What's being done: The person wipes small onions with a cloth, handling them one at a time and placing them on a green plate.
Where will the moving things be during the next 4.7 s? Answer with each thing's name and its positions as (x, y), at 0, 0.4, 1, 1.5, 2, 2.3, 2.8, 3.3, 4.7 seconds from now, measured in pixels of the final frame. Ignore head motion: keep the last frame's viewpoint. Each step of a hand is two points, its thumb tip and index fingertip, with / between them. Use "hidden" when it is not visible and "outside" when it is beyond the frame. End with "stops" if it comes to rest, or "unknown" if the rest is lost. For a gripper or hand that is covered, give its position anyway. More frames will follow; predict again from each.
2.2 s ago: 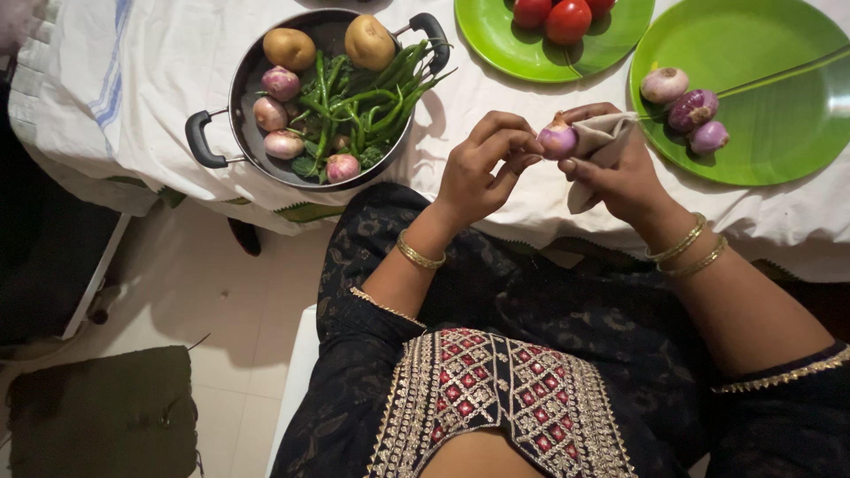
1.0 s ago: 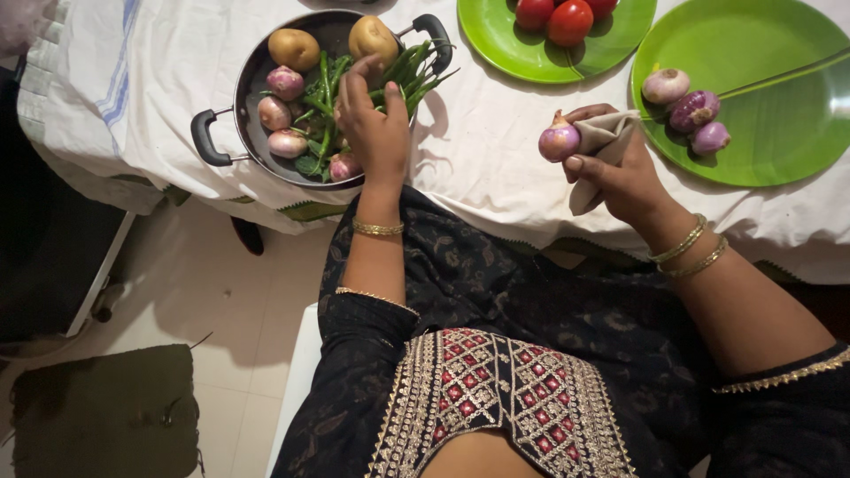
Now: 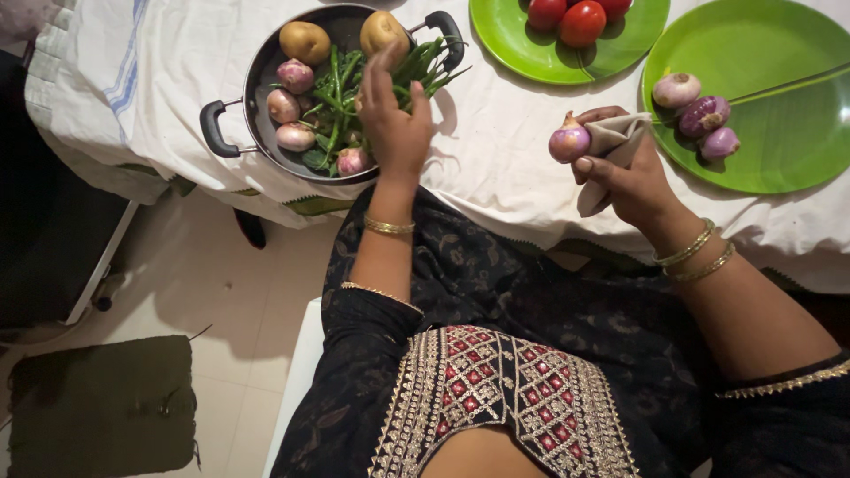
small purple onion: (568, 142) (567, 144) (550, 133) (555, 134) (577, 140) (585, 156) (591, 173) (600, 146) (582, 168)
small off-white cloth: (611, 149) (607, 147) (605, 140) (610, 132) (624, 148) (606, 161) (635, 158) (642, 158) (623, 185)
left hand: (416, 82)/(397, 50) (547, 144)/(554, 106) (523, 132)/(565, 125) (527, 121)/(581, 136) (562, 148)/(581, 130) (573, 152)/(586, 157) (573, 145)/(600, 199) (570, 140)/(611, 156) (571, 157)/(596, 161)
right hand: (579, 164)/(581, 124) (581, 163)/(574, 128) (606, 116)/(595, 116) (653, 103)/(614, 97) (631, 129)/(614, 106) (585, 165)/(594, 137) (615, 146)/(612, 162) (660, 146)/(652, 102) (611, 159)/(592, 147)

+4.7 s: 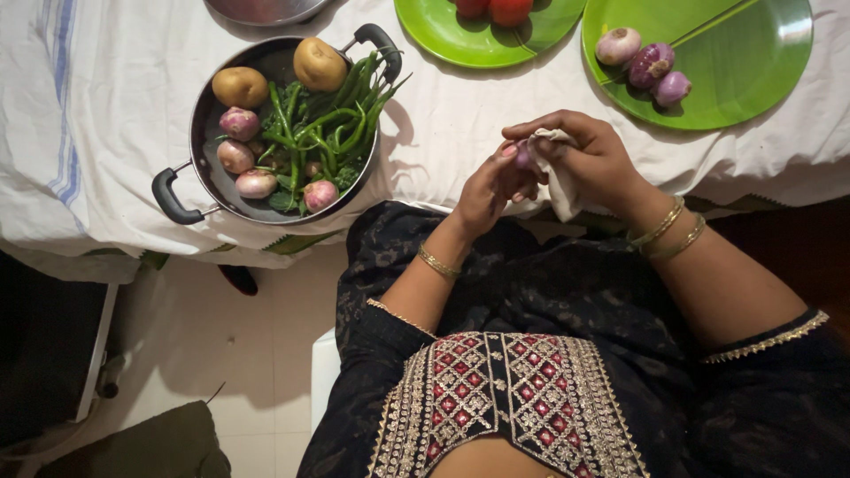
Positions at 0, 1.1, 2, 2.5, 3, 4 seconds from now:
small purple onion: (523, 154) (492, 129) (473, 130) stops
small off-white cloth: (558, 166) (568, 119) (535, 90) (545, 101) (542, 113) (540, 123)
left hand: (509, 147)/(535, 144) (490, 136)/(507, 105) (462, 128)/(479, 110) (460, 127)/(487, 107) (460, 136)/(489, 98) (454, 138)/(485, 97)
right hand: (540, 144)/(520, 135) (583, 101)/(577, 97) (539, 128)/(548, 98) (588, 79)/(564, 81) (555, 121)/(568, 69) (553, 124)/(546, 102)

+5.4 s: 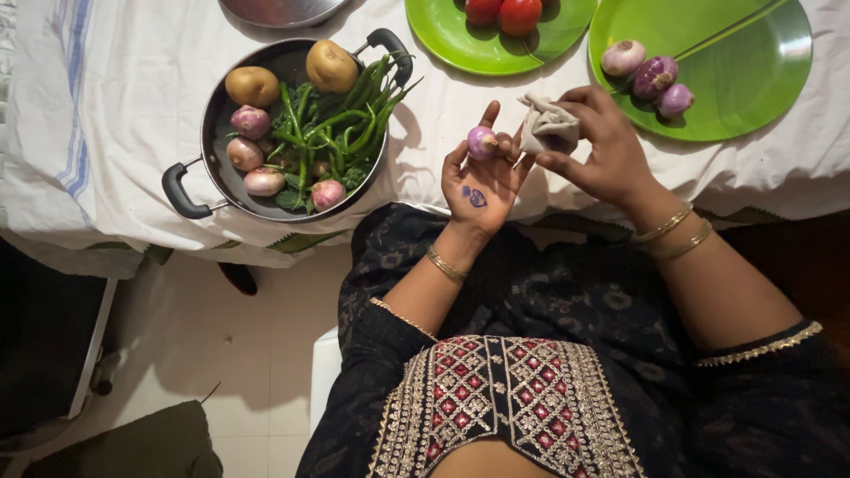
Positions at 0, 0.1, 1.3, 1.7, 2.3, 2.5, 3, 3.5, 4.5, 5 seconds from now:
small purple onion: (482, 143) (485, 143) (488, 142) (501, 134) (521, 148) (525, 151) (530, 159) (540, 167) (529, 142) (532, 140)
small off-white cloth: (547, 125) (547, 126) (558, 116) (557, 126) (560, 136) (561, 138) (564, 143) (568, 140) (556, 137) (562, 137)
left hand: (465, 142)/(494, 106) (465, 141)/(498, 102) (471, 142)/(502, 104) (481, 135)/(511, 111) (513, 145)/(528, 111) (523, 147)/(530, 106) (543, 164)/(532, 111) (549, 174)/(548, 130) (530, 169)/(528, 114) (537, 161)/(523, 112)
right hand: (536, 163)/(552, 113) (529, 168)/(555, 113) (566, 128)/(570, 94) (558, 123)/(561, 109) (542, 139)/(559, 133) (549, 134)/(561, 133) (552, 139)/(556, 137) (563, 124)/(565, 121) (524, 165)/(525, 127) (555, 139)/(537, 118)

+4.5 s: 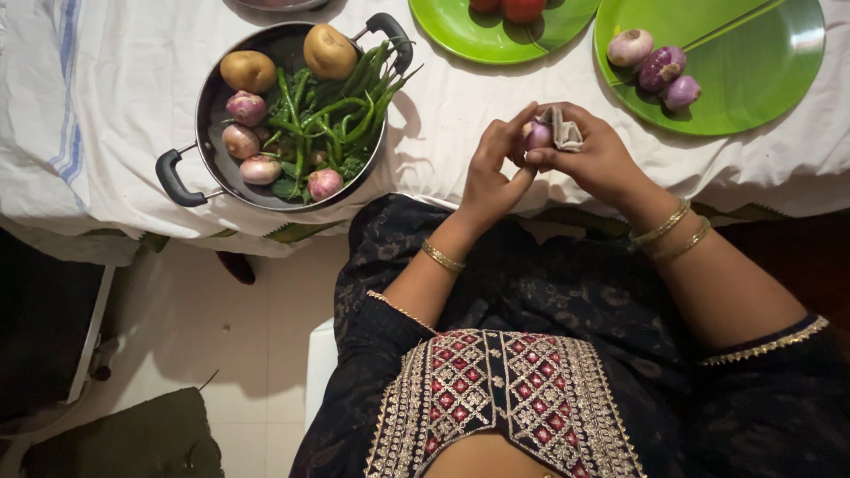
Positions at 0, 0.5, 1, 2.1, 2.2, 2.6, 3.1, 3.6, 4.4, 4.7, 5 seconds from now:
small purple onion: (537, 135) (540, 133) (526, 126) (554, 158) (559, 159) (554, 135) (548, 149) (543, 131) (538, 138) (544, 143) (639, 73)
small off-white cloth: (564, 130) (570, 130) (562, 137) (555, 127) (560, 126) (572, 137) (573, 135) (576, 133) (567, 150) (574, 149) (668, 86)
left hand: (537, 163)/(537, 106) (545, 154)/(531, 104) (533, 145)/(524, 111) (557, 181)/(547, 149) (558, 183)/(548, 150) (536, 160)/(543, 128) (544, 153)/(541, 130) (549, 159)/(538, 111) (523, 145)/(531, 134) (526, 149)/(524, 164) (526, 141)/(523, 154)
right hand: (531, 158)/(533, 120) (564, 132)/(546, 110) (564, 141)/(536, 114) (565, 119)/(558, 136) (570, 111)/(560, 133) (549, 130)/(548, 126) (557, 116)/(549, 133) (555, 126)/(556, 115) (536, 157)/(537, 123) (540, 158)/(542, 140) (625, 96)/(644, 60)

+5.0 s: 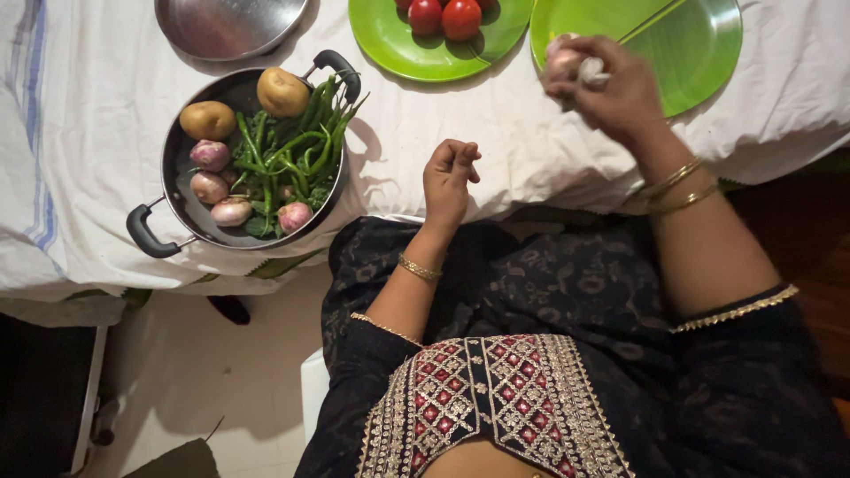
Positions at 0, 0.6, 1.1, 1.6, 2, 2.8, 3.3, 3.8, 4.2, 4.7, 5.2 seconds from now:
small off-white cloth: (590, 74) (587, 72) (589, 69) (610, 50) (585, 66) (543, 79) (537, 83) (537, 77) (539, 74) (563, 73) (536, 96)
mottled pink onion: (210, 154) (210, 154) (210, 154) (210, 154) (210, 154) (210, 154) (214, 139) (192, 146) (257, 123) (407, 77) (470, 117)
left hand: (473, 146)/(475, 159) (462, 140)/(470, 144) (463, 139)/(473, 144) (434, 130)/(451, 137) (409, 136)/(423, 138) (247, 167)/(179, 145) (244, 138)/(192, 127) (211, 132)/(192, 149) (246, 143)/(274, 107) (383, 79)/(434, 70) (446, 93)/(477, 85)
right hand: (553, 89)/(564, 54) (570, 82)/(580, 52) (570, 73)/(594, 63) (584, 61)/(598, 47) (559, 57)/(570, 51) (520, 77)/(539, 70) (515, 78)/(527, 73) (518, 75)/(525, 71) (530, 79)/(532, 71) (540, 75)/(565, 35) (513, 111)/(550, 42)

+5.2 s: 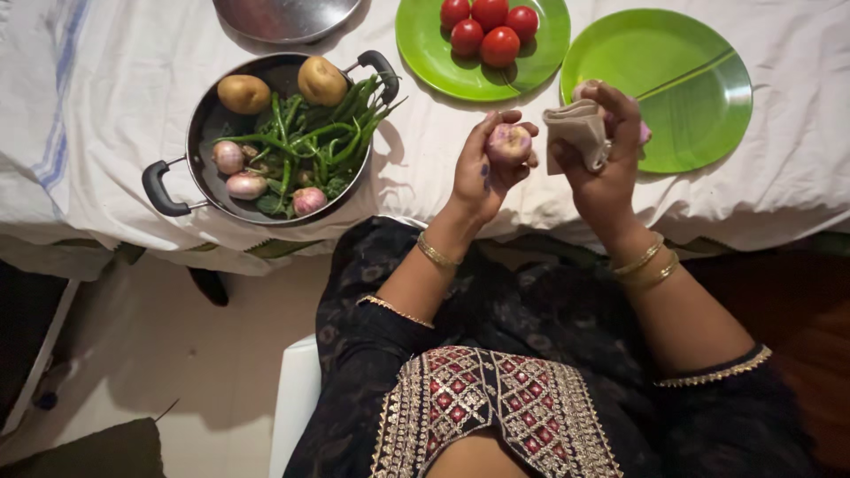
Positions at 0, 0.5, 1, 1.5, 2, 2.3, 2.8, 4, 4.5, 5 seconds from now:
small off-white cloth: (576, 135) (546, 162) (560, 152) (566, 146) (551, 171) (549, 176) (555, 174) (542, 179) (529, 183) (531, 186)
mottled pink onion: (509, 143) (517, 150) (524, 162) (494, 143) (491, 157) (506, 170) (507, 174) (506, 176) (490, 168) (519, 164)
left hand: (488, 117)/(518, 116) (490, 119)/(526, 131) (503, 127)/(536, 140) (463, 128)/(495, 116) (454, 125)/(495, 132) (475, 134)/(515, 150) (489, 140)/(523, 162) (488, 145)/(512, 143) (463, 140)/(488, 135) (496, 141)/(530, 142)
right hand: (552, 145)/(600, 91) (534, 167)/(534, 150) (540, 153)/(549, 142) (573, 150)/(563, 125) (548, 161)/(546, 155) (540, 173)/(541, 163) (551, 166)/(552, 156) (523, 174)/(534, 167) (514, 183)/(524, 154) (510, 195)/(521, 133)

